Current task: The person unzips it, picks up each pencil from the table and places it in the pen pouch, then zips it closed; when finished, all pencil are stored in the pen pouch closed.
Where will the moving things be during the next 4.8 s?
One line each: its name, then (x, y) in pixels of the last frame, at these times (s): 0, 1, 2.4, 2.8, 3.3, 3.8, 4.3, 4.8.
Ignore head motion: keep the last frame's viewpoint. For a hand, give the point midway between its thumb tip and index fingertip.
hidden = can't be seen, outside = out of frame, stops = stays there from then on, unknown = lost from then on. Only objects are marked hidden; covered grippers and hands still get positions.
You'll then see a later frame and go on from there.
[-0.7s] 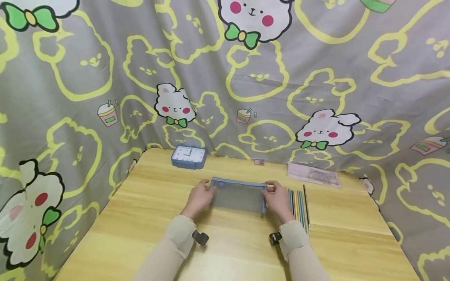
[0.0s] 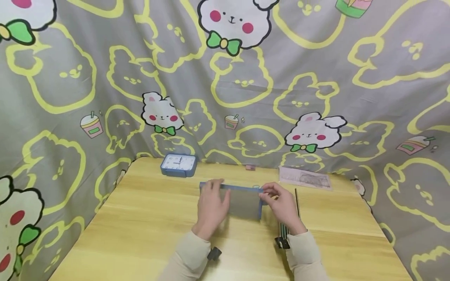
gray mesh pen pouch with blue zipper: (238, 201) (225, 204) (225, 223) (233, 218) (240, 216) (249, 209) (253, 206) (246, 204)
left hand: (228, 187) (252, 206) (246, 212) (245, 211) (243, 209) (228, 200) (223, 195) (257, 205)
right hand: (261, 193) (256, 208) (253, 212) (264, 212) (269, 211) (281, 206) (285, 204) (275, 209)

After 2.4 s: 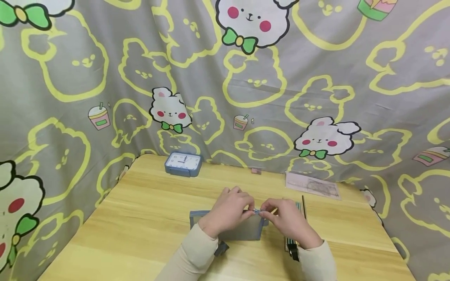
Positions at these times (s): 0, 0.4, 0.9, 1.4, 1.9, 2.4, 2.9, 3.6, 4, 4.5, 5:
gray mesh pen pouch with blue zipper: (231, 226) (239, 221) (246, 219) (256, 212) (260, 209) (254, 207) (254, 210) (256, 207) (253, 209) (260, 209) (261, 215)
left hand: (253, 215) (251, 214) (249, 212) (234, 202) (229, 196) (265, 209) (265, 211) (266, 209) (260, 214) (258, 216) (246, 214)
right hand: (260, 215) (271, 217) (277, 216) (290, 212) (294, 210) (283, 214) (284, 215) (285, 214) (281, 217) (268, 216) (278, 215)

